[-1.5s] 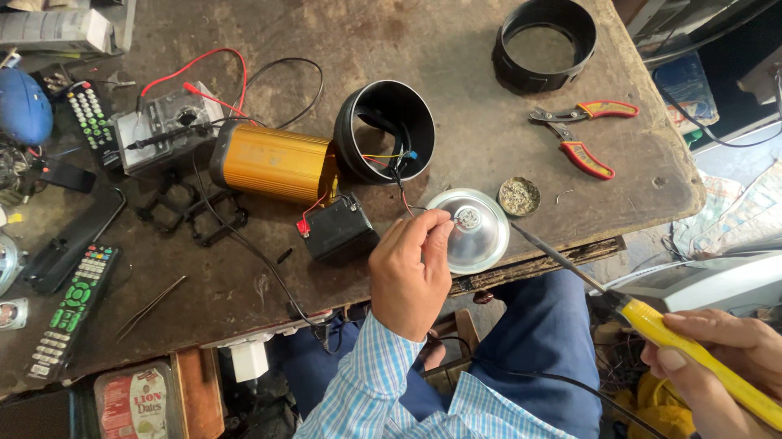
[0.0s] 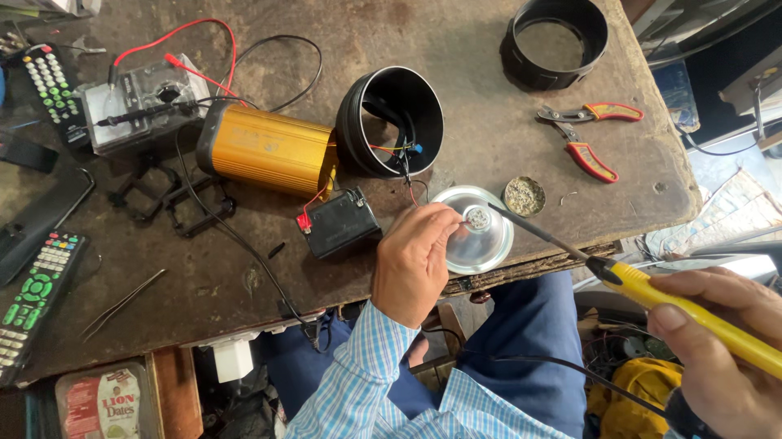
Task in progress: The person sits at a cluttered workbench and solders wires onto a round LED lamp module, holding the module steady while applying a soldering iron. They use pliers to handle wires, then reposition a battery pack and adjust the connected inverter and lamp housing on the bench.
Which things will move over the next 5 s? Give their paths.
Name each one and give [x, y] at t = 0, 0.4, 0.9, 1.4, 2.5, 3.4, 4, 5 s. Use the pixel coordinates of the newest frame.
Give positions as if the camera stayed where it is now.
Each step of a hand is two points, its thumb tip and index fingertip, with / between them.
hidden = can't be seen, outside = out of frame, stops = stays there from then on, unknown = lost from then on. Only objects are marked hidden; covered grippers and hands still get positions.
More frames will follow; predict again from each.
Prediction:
yellow-handled soldering iron: [635, 283] [624, 280] [611, 281] [607, 278] [607, 277] [606, 276] [639, 260] [742, 197]
right hand: [665, 311]/[669, 284] [657, 309]/[652, 279] [634, 299]/[626, 270] [624, 298]/[613, 269] [627, 299]/[610, 271] [620, 298]/[600, 271] [665, 283]/[661, 257] [753, 302]/[726, 304]

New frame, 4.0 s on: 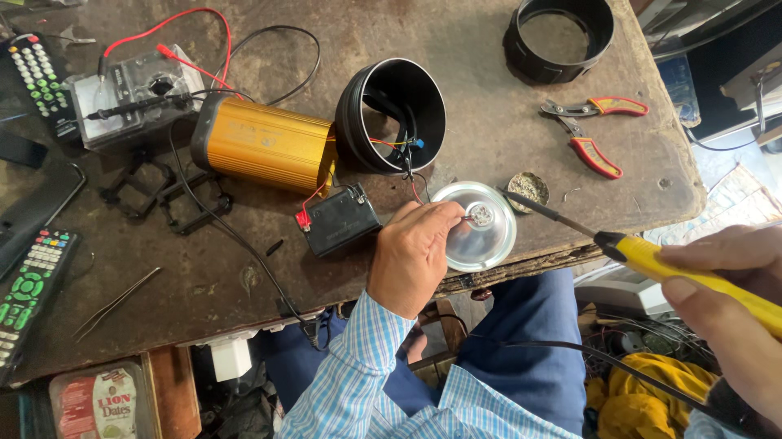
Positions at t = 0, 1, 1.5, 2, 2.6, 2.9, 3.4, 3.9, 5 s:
yellow-handled soldering iron: [648, 259] [749, 194] [741, 249] [688, 351] [721, 257] [709, 240] [711, 246] [713, 278] [600, 286]
thin black lamp wire: [426, 188] [433, 190] [437, 215] [437, 215] [430, 192] [429, 190] stops
left hand: [452, 220]/[458, 208] [464, 218]/[465, 203] [453, 285]/[424, 248] [454, 273]/[442, 258] [468, 222]/[467, 203] [473, 218]/[472, 203] [468, 219]/[467, 205] [460, 221]/[458, 207] [457, 219]/[453, 208]
right hand: [674, 282]/[669, 256] [759, 300]/[731, 302] outside/[737, 289] [677, 401]/[720, 366] [697, 351]/[755, 269] [688, 330]/[733, 251] [746, 350]/[746, 268] [781, 380]/outside [603, 301]/[601, 267]

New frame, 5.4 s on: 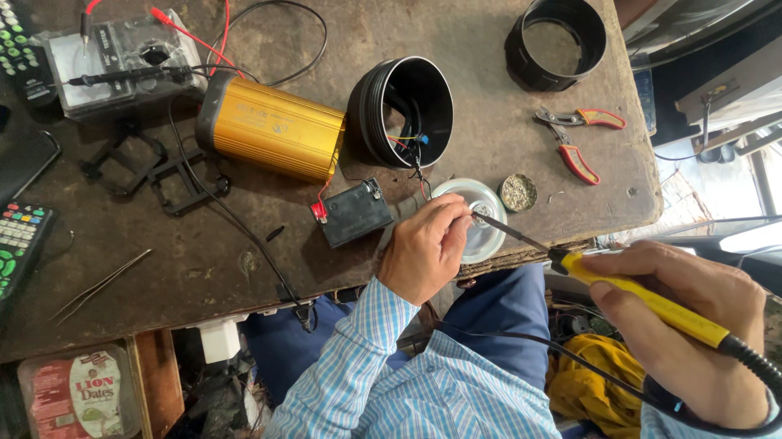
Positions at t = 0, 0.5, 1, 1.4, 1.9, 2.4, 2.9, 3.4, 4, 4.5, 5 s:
yellow-handled soldering iron: [599, 278] [611, 279] [619, 280] [632, 273] [712, 256] [554, 339] hidden hidden hidden hidden hidden
thin black lamp wire: [429, 188] [430, 189] [430, 188] [431, 189] [434, 204] stops
mustard yellow cloth: [593, 384] [593, 384] [593, 384] [593, 384] [593, 384] [593, 384] [593, 384] [593, 384] [593, 384] [684, 391] outside
left hand: [467, 220]/[463, 209] [466, 220]/[464, 209] [468, 220]/[465, 209] [471, 221]/[468, 203] [452, 271]/[431, 262] [417, 283]/[396, 281] [445, 304]/[402, 285] [450, 299]/[407, 282] [446, 281]/[405, 278] [450, 290]/[417, 288] outside/[552, 413]
right hand: [608, 293]/[594, 265] [620, 295]/[607, 266] [632, 299]/[617, 269] [657, 293]/[652, 265] [760, 357]/[751, 292] [544, 359]/[540, 336] [453, 240]/[448, 238] [583, 305]/[581, 294] [626, 361]/[636, 355] [657, 379]/[667, 370] [566, 373]/[590, 368]

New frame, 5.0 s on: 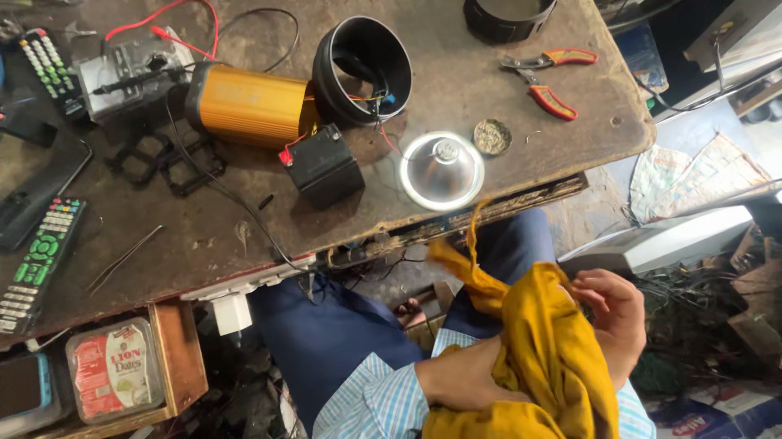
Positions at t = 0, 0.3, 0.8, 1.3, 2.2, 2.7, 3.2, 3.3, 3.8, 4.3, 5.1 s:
mustard yellow cloth: [544, 360] [525, 369] [491, 348] [535, 333] [547, 316] [533, 313] [717, 364] [712, 372] [656, 325] stops
left hand: [536, 399]/[549, 345] [509, 382]/[537, 369] [484, 306]/[494, 299] [508, 360]/[518, 346] [515, 327]/[527, 311] [492, 307]/[478, 307] [423, 257]/[466, 267] [437, 273]/[460, 275] [380, 293]/[381, 301] [420, 182]/[409, 177] [430, 151]/[428, 138]
right hand: [558, 301]/[582, 290] [548, 314]/[530, 276] [505, 384]/[531, 318] [518, 368]/[530, 317] [541, 354]/[554, 303] [527, 325]/[549, 286] [692, 361]/[779, 339] [688, 362]/[762, 349] [653, 298]/[688, 285] [443, 177]/[507, 106] [437, 172]/[478, 98]

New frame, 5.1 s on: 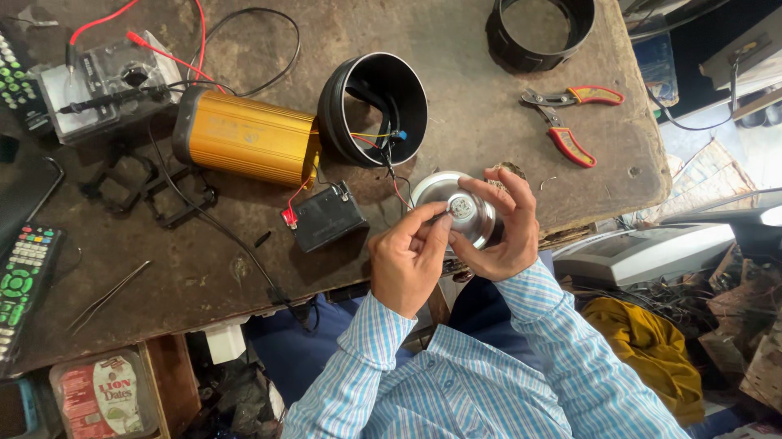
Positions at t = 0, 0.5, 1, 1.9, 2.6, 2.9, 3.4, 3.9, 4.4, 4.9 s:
left hand: [448, 220]/[445, 203] [447, 214]/[447, 204] [449, 214]/[440, 194] [350, 426]/[344, 415] [304, 398]/[302, 417] [317, 391]/[315, 415] [335, 368]/[334, 391] [357, 351]/[347, 365] [317, 269]/[282, 216] [327, 254]/[289, 214]
right hand: [450, 230]/[504, 169] [451, 230]/[503, 170] [450, 230]/[502, 173] [488, 230]/[532, 180] [491, 339]/[492, 334] [473, 313]/[479, 307] [480, 307]/[489, 304] [480, 306]/[487, 301] [356, 294]/[373, 218] [511, 238]/[543, 173]

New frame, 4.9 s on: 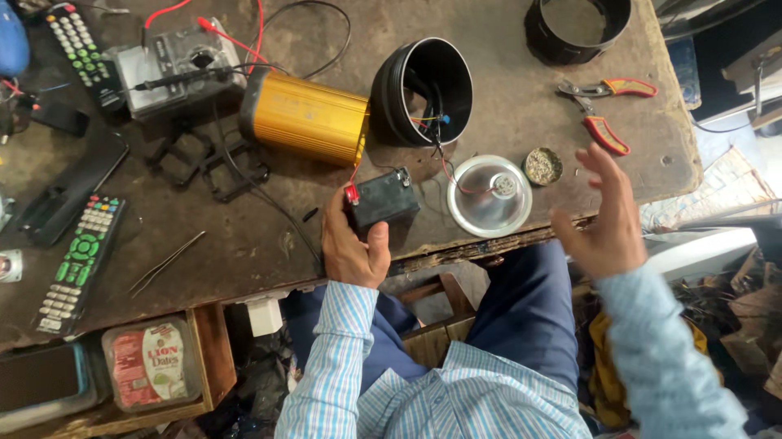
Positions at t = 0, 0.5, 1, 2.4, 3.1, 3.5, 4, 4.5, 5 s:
black battery pack: [382, 202] [381, 202] [380, 204] [384, 201] [420, 200] [403, 202] [405, 203] [386, 207] [383, 207]
small round flux tin: [541, 166] [516, 74] [488, 44] stops
left hand: [383, 222]/[344, 186] [385, 219]/[344, 183] [387, 220]/[345, 185] [395, 221]/[347, 183] [405, 233]/[378, 186] [384, 217]/[377, 204] [392, 219]/[377, 207] [414, 217]/[366, 218] [412, 213]/[365, 215]
right hand: [554, 213]/[591, 148] [538, 103]/[556, 25] [600, 190]/[594, 147] [522, 191]/[542, 167] [436, 233]/[435, 176] [427, 226]/[425, 184] [428, 226]/[426, 184] [432, 232]/[425, 189] [431, 234]/[418, 207]

